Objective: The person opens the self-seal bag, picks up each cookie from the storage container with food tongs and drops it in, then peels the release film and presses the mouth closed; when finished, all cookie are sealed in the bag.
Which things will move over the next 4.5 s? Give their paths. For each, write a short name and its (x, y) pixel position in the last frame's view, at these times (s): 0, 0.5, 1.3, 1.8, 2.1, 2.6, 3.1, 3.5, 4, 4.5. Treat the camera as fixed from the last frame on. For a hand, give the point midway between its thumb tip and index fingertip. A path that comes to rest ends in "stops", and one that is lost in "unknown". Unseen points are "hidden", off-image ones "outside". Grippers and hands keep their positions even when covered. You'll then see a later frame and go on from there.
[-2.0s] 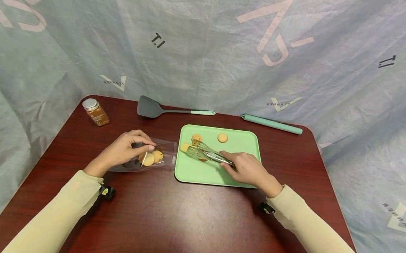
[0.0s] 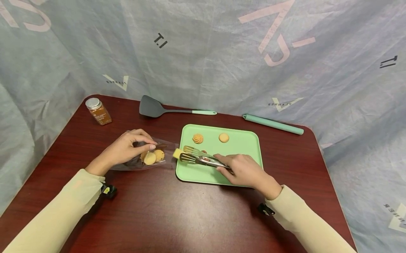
metal food tongs: (206, 160) (193, 156) (174, 154) (173, 154) (187, 154) (228, 157) (228, 160) (229, 161) (230, 160) (226, 161)
square yellow cookie: (178, 154) (166, 154) (154, 153) (146, 157) stops
right hand: (217, 163) (204, 160) (186, 157) (185, 155) (201, 157) (236, 162) (237, 164) (239, 165) (240, 164) (236, 164)

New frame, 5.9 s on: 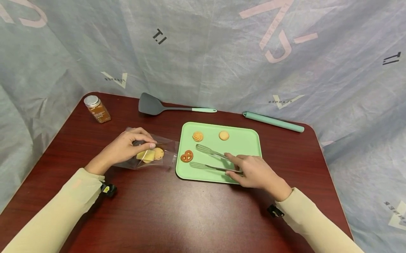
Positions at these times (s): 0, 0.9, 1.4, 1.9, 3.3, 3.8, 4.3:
metal food tongs: (219, 161) (210, 160) (204, 159) (192, 159) (198, 154) (240, 145) (244, 144)
brown pretzel cookie: (187, 156) (187, 156) (181, 155) (171, 156) (161, 158) stops
right hand: (227, 165) (219, 164) (214, 163) (203, 162) (208, 157) (248, 151) (252, 148)

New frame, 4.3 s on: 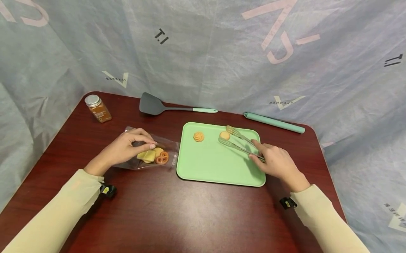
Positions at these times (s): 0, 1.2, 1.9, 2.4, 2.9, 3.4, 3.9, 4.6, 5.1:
metal food tongs: (245, 145) (245, 145) (239, 147) (222, 155) (207, 161) (196, 161) (190, 160) (187, 156) (186, 154)
plain round cookie: (225, 136) (226, 137) (219, 140) (202, 151) (183, 158) (174, 161) (169, 161) (166, 158) (169, 160)
right hand: (253, 149) (253, 149) (247, 152) (232, 159) (216, 163) (208, 163) (203, 162) (201, 158) (199, 155)

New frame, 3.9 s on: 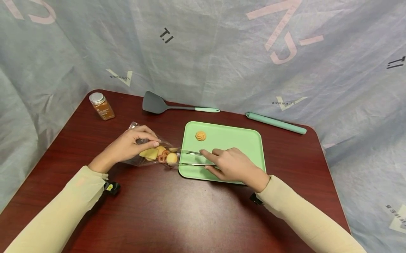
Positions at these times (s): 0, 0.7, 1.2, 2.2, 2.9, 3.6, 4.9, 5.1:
metal food tongs: (193, 158) (190, 155) (189, 153) (225, 144) (224, 142) (222, 142) (208, 162) (208, 162)
swirl butter cookie: (201, 136) (201, 136) (201, 136) (201, 136) (201, 136) (200, 137) (184, 158) (184, 157)
right hand: (206, 160) (203, 157) (202, 154) (232, 148) (230, 145) (229, 146) (218, 163) (217, 163)

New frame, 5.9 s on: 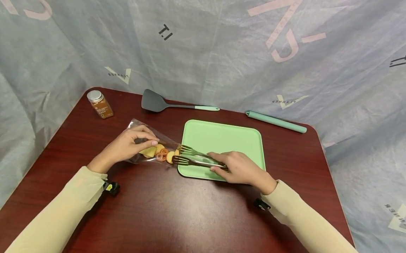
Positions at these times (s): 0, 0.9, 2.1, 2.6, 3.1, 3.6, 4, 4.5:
metal food tongs: (200, 160) (187, 153) (193, 155) (199, 155) (228, 148) (281, 156) (286, 164) (284, 167)
swirl butter cookie: (177, 153) (166, 153) (162, 154) stops
right hand: (211, 162) (197, 155) (204, 157) (205, 157) (236, 153) (283, 159) (290, 165) (288, 167)

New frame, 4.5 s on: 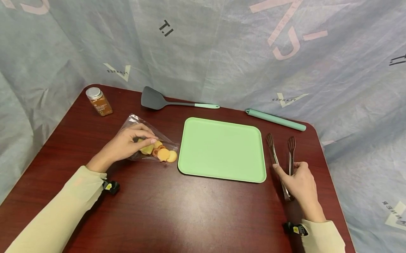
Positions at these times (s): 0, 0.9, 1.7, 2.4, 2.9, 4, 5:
clear self-seal bag: (148, 143) (148, 143) (147, 143) (143, 142) (143, 143) (156, 150) (154, 168)
left hand: (157, 140) (157, 141) (158, 141) (164, 159) (163, 168) (139, 149) (153, 156)
right hand: (287, 165) (287, 160) (188, 144) (180, 144) (180, 142) (184, 137) (171, 141)

